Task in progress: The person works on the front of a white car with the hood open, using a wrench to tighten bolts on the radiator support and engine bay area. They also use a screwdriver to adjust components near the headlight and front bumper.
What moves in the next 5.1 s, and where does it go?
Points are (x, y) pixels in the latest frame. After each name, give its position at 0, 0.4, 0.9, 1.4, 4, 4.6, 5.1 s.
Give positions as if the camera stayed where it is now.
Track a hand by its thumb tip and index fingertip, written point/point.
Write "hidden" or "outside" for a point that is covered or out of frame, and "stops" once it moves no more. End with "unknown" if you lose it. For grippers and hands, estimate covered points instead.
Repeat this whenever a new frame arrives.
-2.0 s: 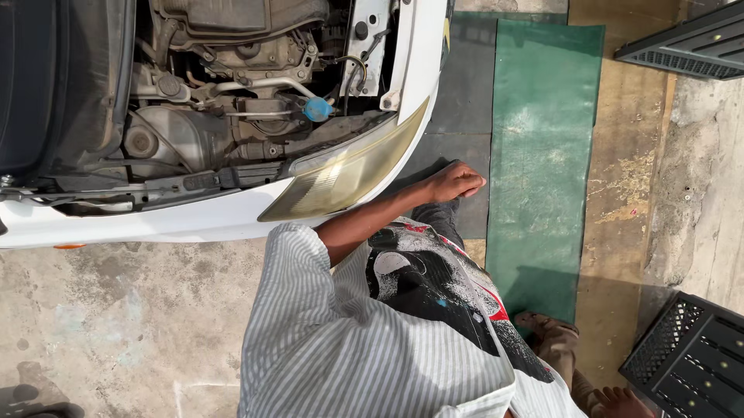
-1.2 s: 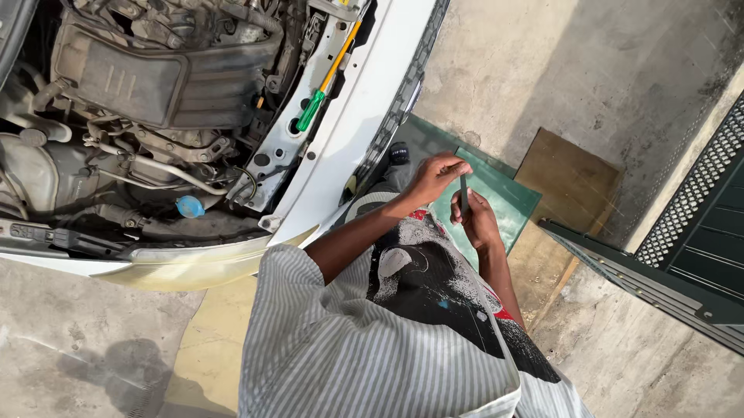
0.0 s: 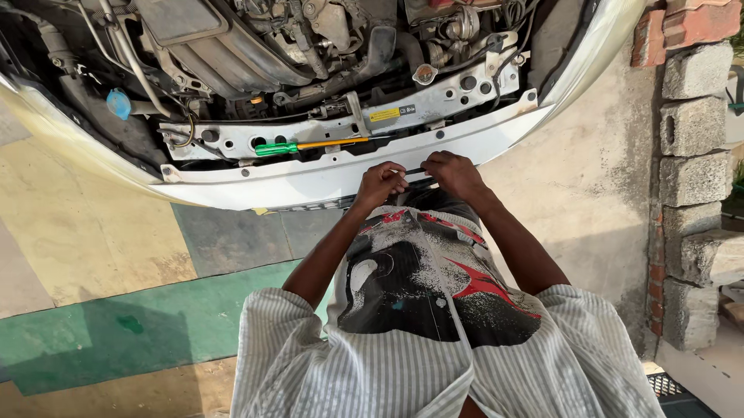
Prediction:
small dark metal spanner: (414, 172) (445, 108) (431, 108) stops
silver L-shaped socket wrench: hidden hidden hidden hidden (360, 68) (383, 214) (327, 211)
left hand: (400, 175)/(402, 172) (419, 159)/(415, 151) (411, 169)/(409, 168) (411, 155)/(410, 151) (312, 27)/(314, 34) (340, 205)/(347, 205) (303, 198)/(302, 191)
right hand: (430, 173)/(424, 167) (463, 108)/(456, 101) (450, 107)/(445, 101) (452, 125)/(454, 109) (486, 138)/(485, 131) (409, 215)/(414, 223) (352, 221)/(353, 225)

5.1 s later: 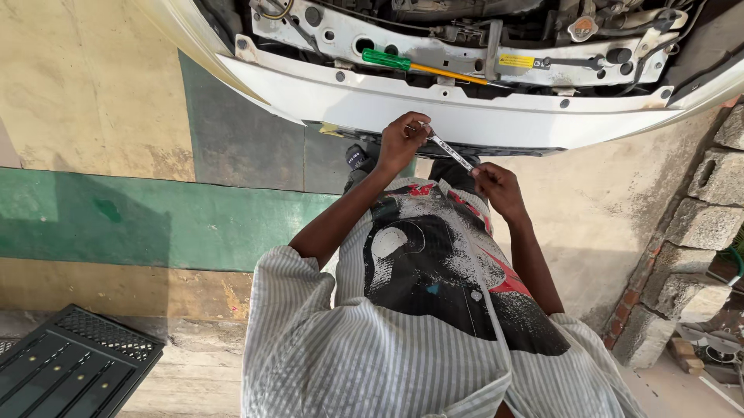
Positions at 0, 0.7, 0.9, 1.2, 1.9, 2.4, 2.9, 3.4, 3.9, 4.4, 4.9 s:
silver L-shaped socket wrench: (450, 151) (318, 93) (300, 66) (313, 61) (313, 40) (308, 42) (329, 44) (332, 47) (297, 43) (329, 35) (327, 39)
left hand: (428, 129)/(428, 121) (286, 75)/(289, 69) (273, 37)/(275, 27) (310, 10)/(313, 8) outside outside outside (305, 7)/(310, 9) (299, 1)/(306, 6) outside/(308, 3) outside
right hand: (475, 170)/(471, 174) (346, 113)/(351, 120) (325, 89)/(328, 96) (316, 91)/(318, 88) (309, 78)/(311, 72) (301, 79)/(301, 81) (334, 76)/(339, 80) (341, 76)/(353, 77) (293, 66)/(295, 74) (336, 66)/(350, 60) (335, 58)/(342, 59)

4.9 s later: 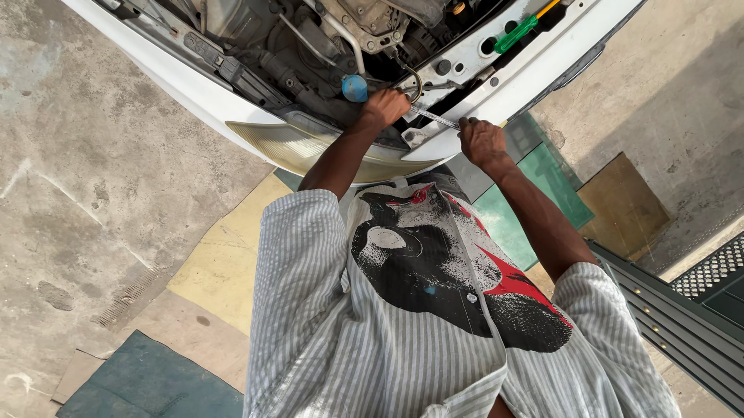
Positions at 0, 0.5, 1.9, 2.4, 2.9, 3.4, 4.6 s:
silver L-shaped socket wrench: (436, 118) (417, 141) (435, 113) (427, 120) (411, 141) (438, 104) (427, 133)
left hand: (388, 106)/(389, 109) (395, 108)/(396, 110) (391, 104)/(390, 106) (391, 103)/(390, 108) (385, 102)/(385, 106) (386, 103)/(386, 108) (392, 109)/(402, 99)
right hand: (460, 129)/(463, 125) (428, 170)/(435, 159) (463, 125)/(465, 120) (451, 140)/(456, 139) (414, 173)/(426, 163) (467, 109)/(470, 102) (447, 162)/(452, 156)

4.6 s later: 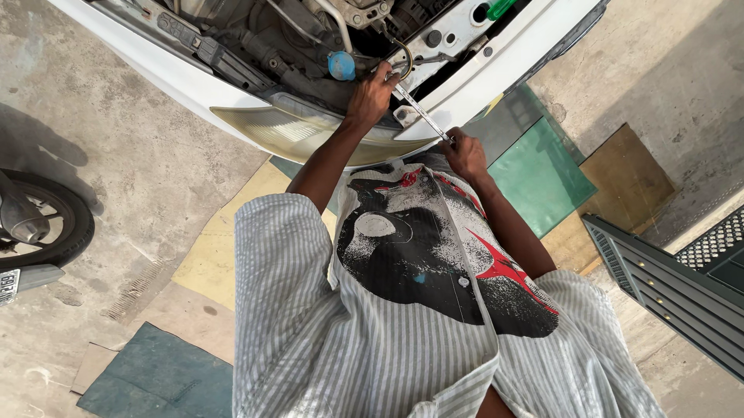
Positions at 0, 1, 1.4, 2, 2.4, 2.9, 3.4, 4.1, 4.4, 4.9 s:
silver L-shaped socket wrench: (421, 113) (423, 126) (423, 128) (418, 137) (420, 138) (434, 126) (423, 135) (436, 126) (414, 145) (436, 121)
left hand: (383, 89)/(394, 78) (393, 97)/(391, 95) (391, 100)/(394, 94) (407, 98)/(401, 100) (403, 98)/(399, 98) (402, 96)/(402, 90) (400, 100)/(400, 93) (401, 101)/(401, 94) (400, 104)/(397, 102) (398, 103)/(396, 101)
right hand: (442, 142)/(448, 137) (443, 152)/(449, 153) (438, 155)/(443, 158) (420, 172)/(425, 171) (422, 169)/(430, 168) (456, 143)/(464, 147) (435, 165)/(444, 157) (460, 146)/(466, 141) (426, 160)/(432, 174) (469, 134)/(466, 131)

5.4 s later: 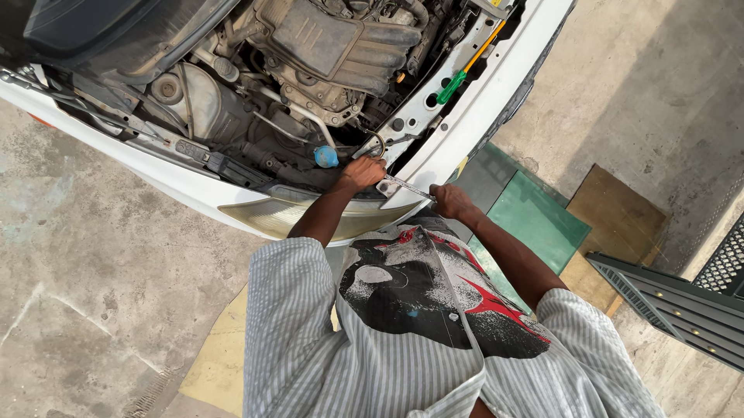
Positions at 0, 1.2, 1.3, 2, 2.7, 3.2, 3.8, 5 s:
silver L-shaped socket wrench: (408, 187) (412, 179) (407, 189) (413, 172) (493, 200) (576, 167) (622, 74) outside
left hand: (375, 172)/(374, 171) (372, 170)/(372, 169) (373, 168)/(374, 168) (368, 173)/(374, 170) (496, 194)/(484, 191) (570, 156)/(551, 160) (596, 63)/(599, 65) outside
right hand: (437, 202)/(436, 199) (441, 188)/(442, 186) (432, 203)/(432, 199) (446, 182)/(446, 175) (494, 213)/(502, 216) (584, 180)/(583, 182) (647, 86)/(643, 81) outside

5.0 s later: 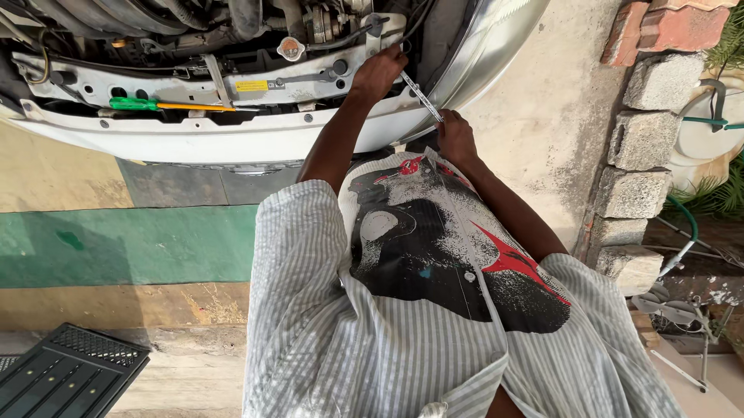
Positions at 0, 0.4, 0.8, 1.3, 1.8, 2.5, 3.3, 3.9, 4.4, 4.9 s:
silver L-shaped socket wrench: (421, 96) (396, 106) (398, 106) (426, 84) (410, 98) (406, 95) (417, 94) (437, 71) (409, 88) (404, 74)
left hand: (389, 67)/(399, 58) (384, 61)/(386, 64) (390, 62)/(389, 62) (392, 52)/(391, 56) (389, 50)/(391, 49) (391, 49)/(391, 50) (389, 53)/(392, 49) (389, 47)/(396, 40) (374, 51)/(393, 41) (379, 29)/(391, 23)
right hand: (439, 122)/(440, 109) (395, 153)/(406, 123) (399, 153)/(410, 122) (452, 109)/(459, 100) (425, 131)/(426, 117) (419, 130)/(421, 123) (432, 132)/(438, 123) (472, 93)/(472, 91) (420, 131)/(421, 131) (412, 119)/(421, 116)

